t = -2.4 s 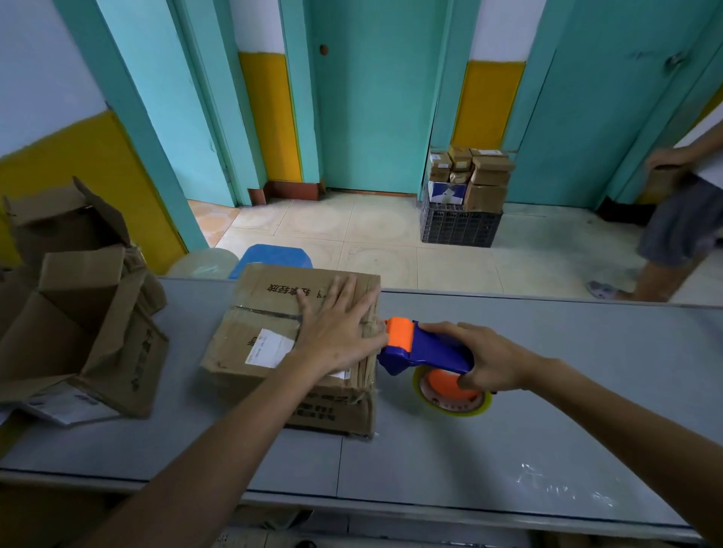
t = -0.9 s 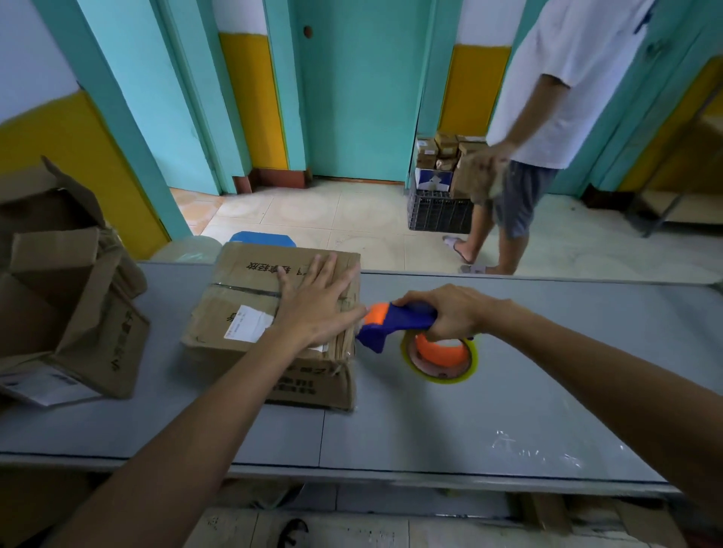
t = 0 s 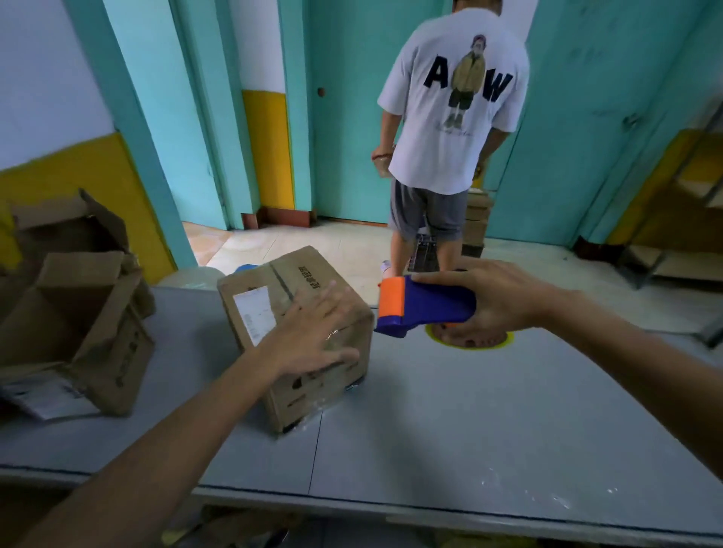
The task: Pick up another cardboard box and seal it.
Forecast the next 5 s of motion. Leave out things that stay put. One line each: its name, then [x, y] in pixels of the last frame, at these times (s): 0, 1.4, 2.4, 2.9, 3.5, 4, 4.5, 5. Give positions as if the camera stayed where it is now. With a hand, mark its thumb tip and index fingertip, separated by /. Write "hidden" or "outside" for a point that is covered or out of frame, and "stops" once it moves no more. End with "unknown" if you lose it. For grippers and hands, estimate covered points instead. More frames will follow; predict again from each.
blue and orange tape dispenser: [435, 308] [290, 283] [320, 293] [340, 304] [355, 318] [368, 302] [361, 308] [353, 308]
left hand: [363, 350]/[357, 293] [260, 296]/[280, 301] [260, 301]/[276, 302] [239, 309]/[253, 311] [246, 347]/[235, 360] [255, 357]/[252, 374] [248, 396]/[236, 412] [294, 318]/[282, 293]
right hand: [434, 329]/[408, 268] [316, 318]/[303, 248] [348, 330]/[320, 260] [368, 338]/[336, 266] [392, 341]/[337, 286] [399, 324]/[348, 278] [384, 320]/[331, 288] [369, 323]/[319, 288]

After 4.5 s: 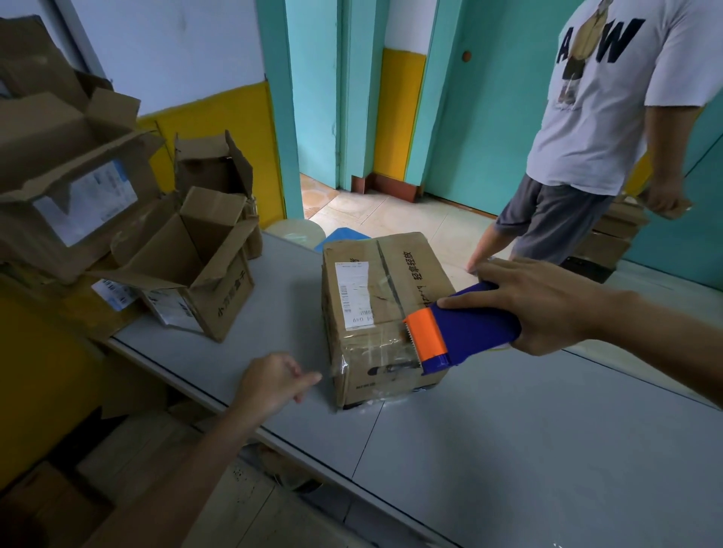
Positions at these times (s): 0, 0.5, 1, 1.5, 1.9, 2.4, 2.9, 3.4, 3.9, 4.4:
closed cardboard box with white label on top: [384, 316] [382, 317] [371, 309] [379, 308] [379, 308] [374, 306] stops
blue and orange tape dispenser: [465, 328] [456, 327] [497, 326] [529, 334] [532, 338] [509, 395] [497, 409] stops
left hand: [320, 367]/[306, 378] [383, 305]/[376, 275] [365, 303]/[364, 269] [370, 300]/[371, 267] [370, 301]/[373, 268] [368, 300]/[367, 269] [326, 257]/[337, 253] [306, 300]/[315, 293] [306, 328]/[320, 308] [322, 334]/[314, 316]
right hand: [482, 341]/[432, 290] [465, 340]/[419, 286] [499, 345]/[459, 280] [531, 362]/[496, 293] [535, 366]/[504, 300] [514, 397]/[472, 357] [496, 415]/[469, 369] [450, 331]/[452, 325] [432, 350]/[432, 325] [423, 347]/[433, 326]

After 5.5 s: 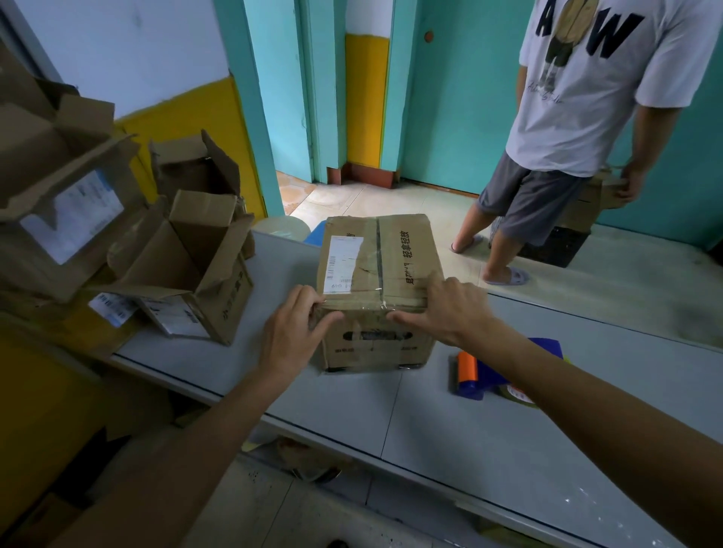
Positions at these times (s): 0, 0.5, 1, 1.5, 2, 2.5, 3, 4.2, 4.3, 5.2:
closed cardboard box with white label on top: [377, 292] [380, 291] [373, 290] [362, 289] [368, 298] [357, 294] [387, 305] stops
blue and orange tape dispenser: [508, 371] [508, 371] [508, 371] [508, 371] [505, 368] [544, 318] [481, 294] [462, 294] [491, 293] [512, 315]
left hand: [345, 313]/[317, 306] [352, 310]/[318, 292] [306, 314]/[314, 293] [305, 258]/[287, 251] [327, 244]/[312, 229] [313, 294]/[341, 260] [368, 332]/[375, 279] [351, 291]/[357, 293] [321, 295]/[326, 297] [311, 312]/[314, 326]
right hand: [390, 309]/[426, 277] [425, 320]/[437, 301] [434, 321]/[432, 304] [462, 335]/[450, 290] [504, 376]/[475, 336] [527, 314]/[472, 293] [484, 297]/[426, 248] [474, 327]/[438, 244] [498, 327]/[464, 244] [526, 346]/[486, 280]

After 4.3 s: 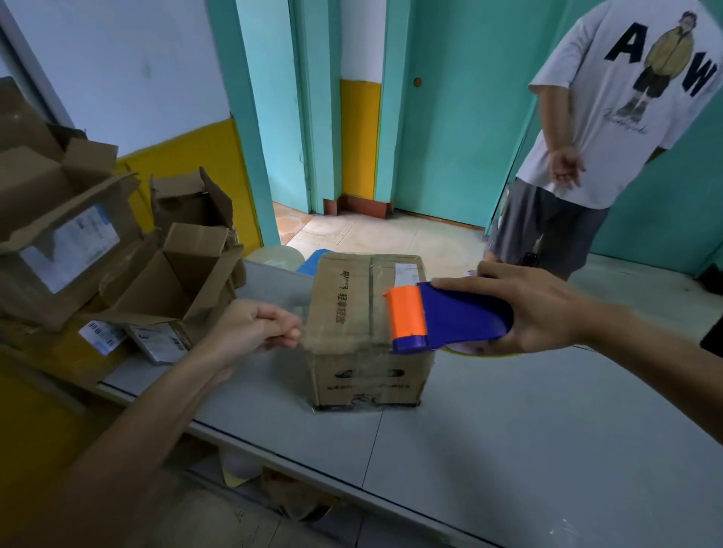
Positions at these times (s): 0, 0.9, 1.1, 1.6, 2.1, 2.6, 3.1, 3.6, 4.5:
blue and orange tape dispenser: [452, 319] [477, 339] [477, 340] [486, 344] [527, 348] [517, 362] [491, 360] [496, 348] [523, 423]
left hand: [300, 321]/[305, 323] [293, 339]/[295, 352] [298, 337]/[302, 355] [386, 324]/[383, 293] [383, 323]/[380, 293] [385, 326]/[381, 294] [384, 326]/[382, 294] [384, 324]/[383, 294] [330, 273]/[331, 266]
right hand: [463, 351]/[430, 273] [493, 370]/[457, 307] [489, 371]/[457, 308] [494, 372]/[461, 305] [538, 381]/[506, 310] [520, 386]/[499, 331] [491, 385]/[473, 330] [497, 359]/[469, 308] [513, 436]/[489, 384]

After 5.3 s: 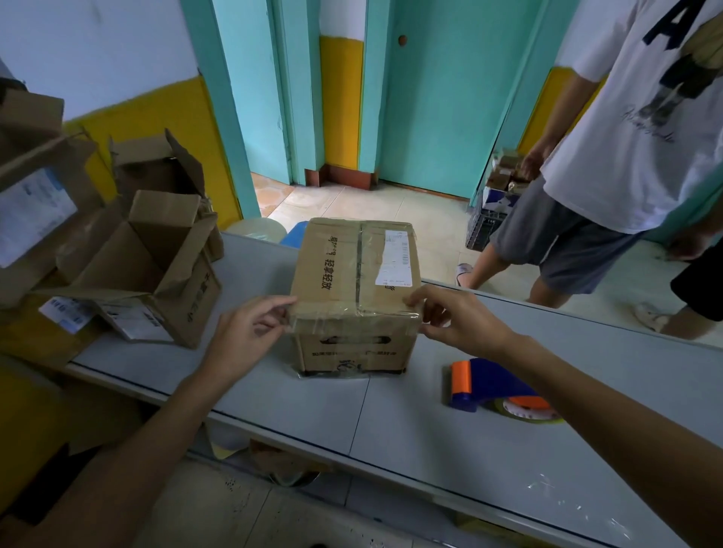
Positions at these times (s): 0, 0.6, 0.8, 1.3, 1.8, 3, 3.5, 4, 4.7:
closed cardboard box with white label on top: [356, 296] [355, 293] [350, 295] [353, 295] [346, 293] [338, 291] [362, 255] outside outside
left hand: [281, 329]/[298, 296] [300, 334]/[302, 304] [299, 326]/[303, 302] [328, 345]/[294, 306] [339, 322]/[305, 279] [314, 329]/[282, 274] [326, 274]/[298, 214] outside outside
right hand: [416, 325]/[407, 303] [412, 331]/[413, 306] [407, 324]/[411, 303] [389, 336]/[412, 301] [358, 323]/[384, 278] [397, 256]/[403, 240] [425, 222]/[444, 207] outside outside

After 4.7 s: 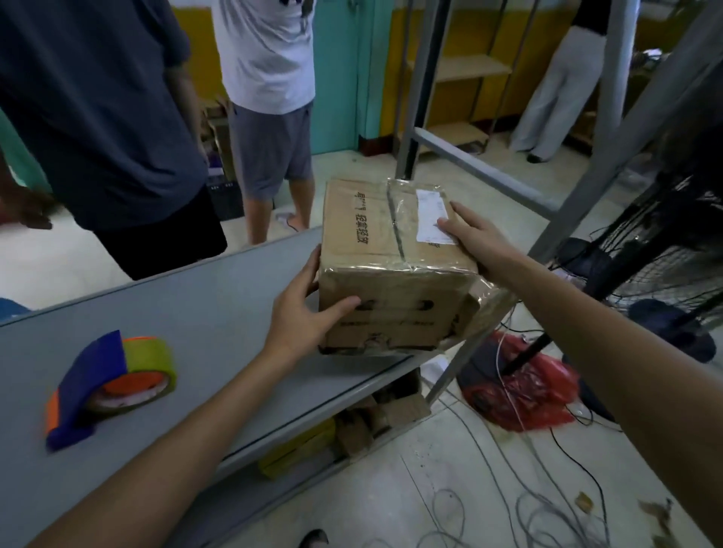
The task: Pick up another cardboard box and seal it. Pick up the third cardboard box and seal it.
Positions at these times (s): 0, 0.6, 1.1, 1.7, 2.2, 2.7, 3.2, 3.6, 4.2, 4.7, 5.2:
closed cardboard box with white label on top: [393, 266] [435, 279] [421, 289] hidden hidden hidden hidden hidden hidden hidden hidden
blue and orange tape dispenser: [110, 384] [110, 384] [110, 384] [110, 384] [57, 401] outside outside outside outside stops
left hand: [366, 295]/[324, 242] [410, 336]/[367, 283] [46, 501]/outside outside outside outside unknown
right hand: [440, 222]/[445, 204] [442, 233]/[430, 212] [147, 298]/[116, 247] outside [22, 418]/[17, 403] outside outside outside outside outside outside

